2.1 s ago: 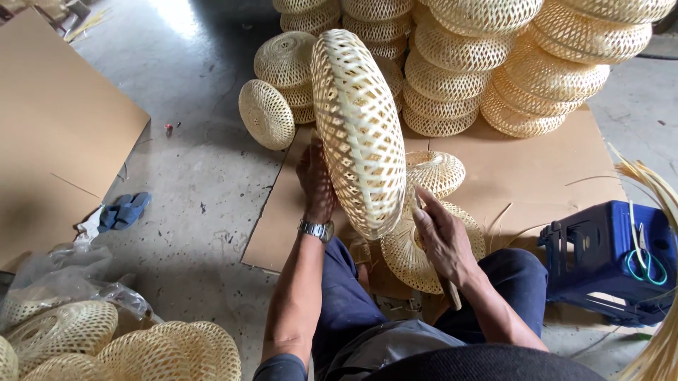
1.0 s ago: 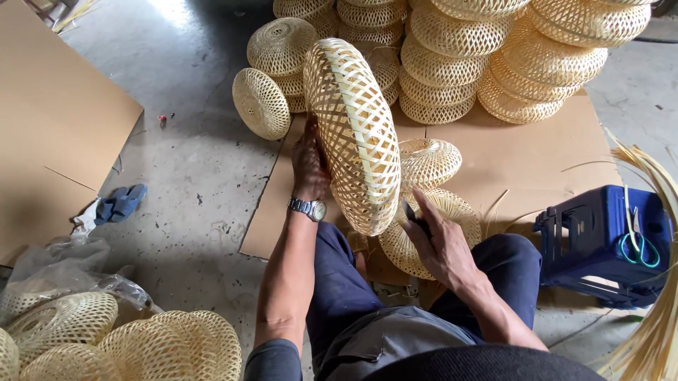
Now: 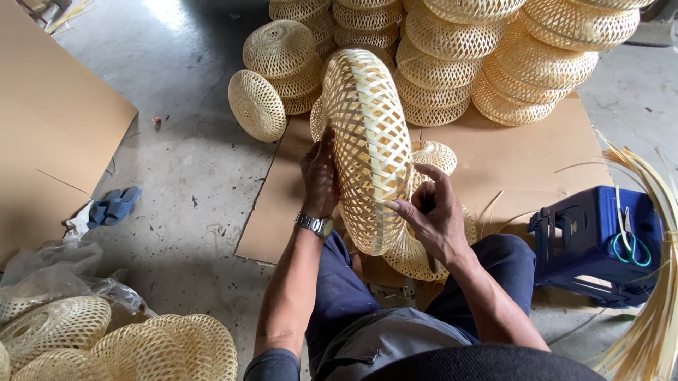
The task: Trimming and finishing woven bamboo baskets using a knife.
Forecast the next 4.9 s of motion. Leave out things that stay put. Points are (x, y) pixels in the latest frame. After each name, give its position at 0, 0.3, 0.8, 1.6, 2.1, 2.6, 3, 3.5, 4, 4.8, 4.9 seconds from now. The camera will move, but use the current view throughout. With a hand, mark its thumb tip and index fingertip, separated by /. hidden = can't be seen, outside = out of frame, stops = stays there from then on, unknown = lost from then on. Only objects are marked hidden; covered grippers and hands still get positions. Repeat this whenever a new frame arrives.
round woven bamboo basket: (367, 150) (342, 138) (340, 133) (363, 143) (363, 149) (371, 158) (370, 159) (369, 157) (363, 153) (354, 146) (351, 141)
wooden-handled knife: (432, 212) (429, 227) (433, 227) (424, 248) (449, 243) (443, 235) (459, 230) (432, 221) (444, 238) (435, 243) (432, 239)
left hand: (327, 137)/(336, 130) (317, 135)/(320, 159) (319, 140)/(322, 160) (322, 126)/(339, 124) (325, 139)/(337, 134) (331, 149)/(345, 145) (332, 151)/(345, 146) (333, 155)/(345, 153) (335, 156)/(345, 155) (314, 133)/(330, 133) (309, 127)/(327, 127)
right hand: (394, 206)/(417, 167) (413, 206)/(417, 175) (413, 202)/(419, 173) (384, 221)/(414, 175) (424, 194)/(422, 165) (416, 197)/(410, 166) (459, 178)/(463, 156) (412, 209)/(417, 167) (427, 205)/(424, 176) (422, 228)/(420, 204) (416, 229)/(416, 200)

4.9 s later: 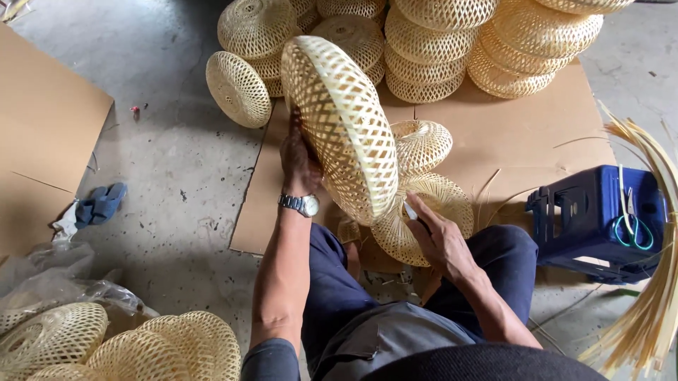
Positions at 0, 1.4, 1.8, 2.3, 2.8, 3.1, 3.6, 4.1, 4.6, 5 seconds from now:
round woven bamboo basket: (340, 129) (343, 142) (335, 138) (339, 139) stops
wooden-handled knife: (429, 233) (442, 233) (428, 223) (428, 221) (436, 227) (440, 231) (445, 231) (426, 230) (442, 234) (451, 230)
left hand: (294, 117)/(314, 114) (301, 126)/(306, 115) (300, 129)/(298, 118) (299, 125)/(300, 117) (301, 130)/(305, 116) (298, 129)/(307, 119) (295, 125)/(314, 121) (286, 122)/(312, 107) stops
right hand: (412, 223)/(412, 193) (408, 217)/(404, 190) (412, 208)/(422, 170) (405, 206)/(416, 166) (403, 208)/(402, 174) (419, 201)/(416, 170) (441, 187)/(444, 161) (406, 214)/(415, 168) (423, 204)/(419, 176) (410, 219)/(409, 179)

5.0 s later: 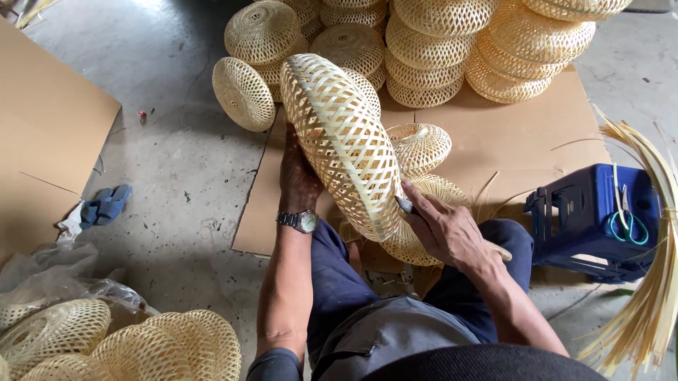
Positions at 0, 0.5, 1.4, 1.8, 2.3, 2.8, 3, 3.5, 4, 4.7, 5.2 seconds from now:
round woven bamboo basket: (341, 145) (352, 153) (356, 134) (354, 129) (362, 130) (354, 130) (347, 121) (337, 115) (343, 123) stops
wooden-handled knife: (447, 229) (453, 232) (439, 230) (431, 228) (445, 244) (445, 253) (439, 250) (432, 260) (434, 231) (426, 233) (436, 253)
left hand: (288, 128)/(312, 115) (301, 129)/(322, 117) (312, 135)/(330, 124) (316, 139)/(331, 128) (305, 117)/(337, 115) (322, 125)/(333, 129) (322, 124)/(329, 131) (310, 119)/(318, 134) (312, 132)/(324, 136) (300, 111)/(316, 113) (301, 115)/(320, 110)
right hand: (408, 218)/(407, 179) (418, 230)/(394, 209) (425, 212)/(433, 179) (413, 210)/(425, 174) (436, 192)/(428, 174) (424, 205)/(422, 188) (419, 203)/(416, 186) (417, 208)/(410, 194) (410, 192)/(422, 171) (387, 213)/(411, 171) (431, 214)/(422, 208)

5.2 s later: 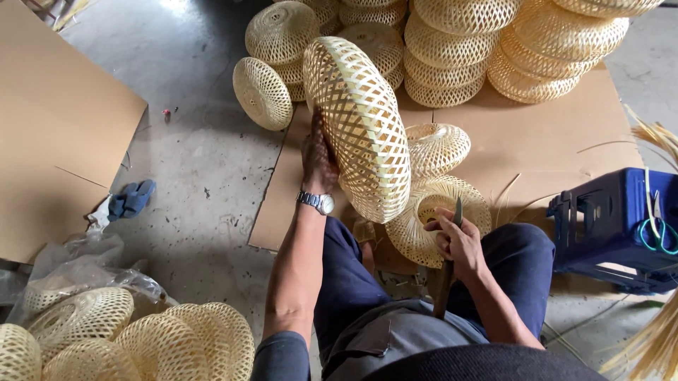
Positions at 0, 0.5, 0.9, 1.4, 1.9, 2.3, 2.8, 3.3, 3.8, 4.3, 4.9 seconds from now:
round woven bamboo basket: (357, 128) (352, 122) (367, 126) (369, 130) (369, 116) (364, 135) (359, 122) (376, 97) (361, 123) (366, 139) (372, 150)
wooden-handled knife: (449, 257) (444, 250) (448, 243) (448, 248) (449, 244) (451, 250) (444, 240) (437, 227) (456, 248) (454, 201) (435, 185)
left hand: (316, 117)/(334, 112) (322, 132)/(334, 139) (324, 113)/(341, 111) (331, 125)/(345, 123) (310, 118)/(333, 106) (332, 135)/(348, 136) (344, 142)/(348, 147) (337, 122)/(351, 119) (329, 137)/(335, 149) (318, 159)/(334, 157) (322, 177)/(337, 170)
right hand: (444, 217)/(436, 211) (435, 213)/(426, 204) (438, 207)/(430, 201) (444, 204)/(431, 200) (439, 202)/(430, 214) (439, 208)/(434, 225) (426, 202)/(429, 188) (403, 211)/(437, 163) (431, 232)/(433, 225) (428, 185)/(422, 148) (395, 187)/(375, 151)

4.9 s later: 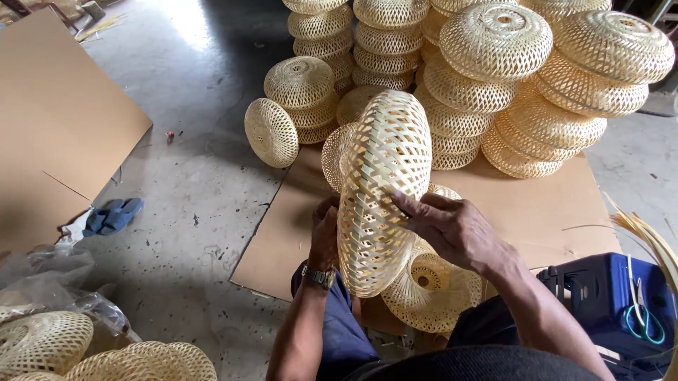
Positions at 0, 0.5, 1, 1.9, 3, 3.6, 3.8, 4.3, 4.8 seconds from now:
round woven bamboo basket: (383, 190) (379, 194) (375, 194) (354, 200) (342, 165) (324, 158) (325, 157) (330, 161) (323, 167)
wooden-handled knife: (445, 233) (452, 232) (433, 242) (466, 268) (458, 247) (481, 271) (480, 266) (471, 266) (505, 256)
left hand: (332, 209)/(348, 204) (330, 212)/(344, 207) (335, 215)/(341, 209) (318, 225)/(329, 218) (284, 270)/(304, 258) (289, 265)/(312, 252) (291, 260)/(314, 247) (293, 248)/(318, 234) (280, 242)/(309, 225)
right hand: (406, 230)/(392, 193) (423, 217)/(419, 179) (398, 231)/(393, 191) (461, 211)/(454, 227) (470, 195)/(456, 212) (418, 257)/(418, 209) (415, 252)/(414, 206) (416, 252)/(403, 216) (500, 198)/(517, 176)

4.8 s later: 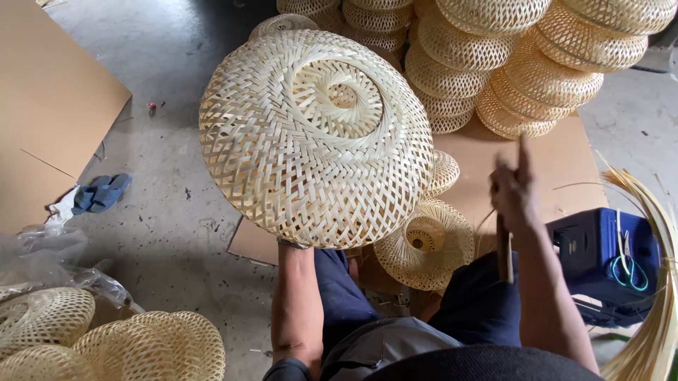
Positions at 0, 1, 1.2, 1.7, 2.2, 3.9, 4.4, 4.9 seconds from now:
round woven bamboo basket: (316, 139) (387, 131) (384, 137) (394, 151) (374, 171) (199, 150) stops
wooden-handled knife: (503, 220) (481, 220) (484, 220) (479, 236) (487, 231) (437, 202) (414, 192) (413, 182)
round woven bamboo basket: (438, 173) hidden hidden hidden hidden (417, 176) (410, 179) (407, 169)
left hand: (276, 214)/(305, 197) (272, 200)/(291, 166) (292, 203)/(294, 173) (312, 218)/(298, 177) (291, 214)/(303, 202) (402, 227)/(386, 212) unknown
right hand: (500, 161)/(517, 138) (479, 193)/(474, 197) (474, 197)/(469, 174) (480, 207)/(482, 219) (486, 183)/(466, 171) (418, 196)/(422, 186) (399, 201)/(406, 178) (396, 196)/(406, 179)

